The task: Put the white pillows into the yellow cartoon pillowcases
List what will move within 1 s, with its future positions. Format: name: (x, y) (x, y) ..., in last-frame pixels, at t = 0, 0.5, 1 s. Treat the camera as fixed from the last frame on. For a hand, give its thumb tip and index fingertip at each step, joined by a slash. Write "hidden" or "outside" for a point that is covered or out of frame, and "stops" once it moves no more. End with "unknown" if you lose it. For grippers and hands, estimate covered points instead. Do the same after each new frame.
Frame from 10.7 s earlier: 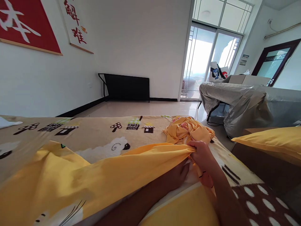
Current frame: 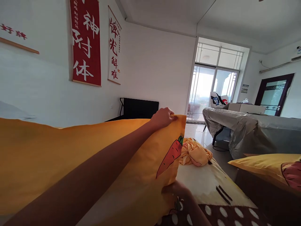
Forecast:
yellow cartoon pillowcase: (99, 166) (98, 163) (94, 152)
white pillow: (106, 207) (97, 183) (88, 186)
left hand: (177, 119)/(175, 119) (121, 134)/(115, 144) (124, 113)/(114, 117)

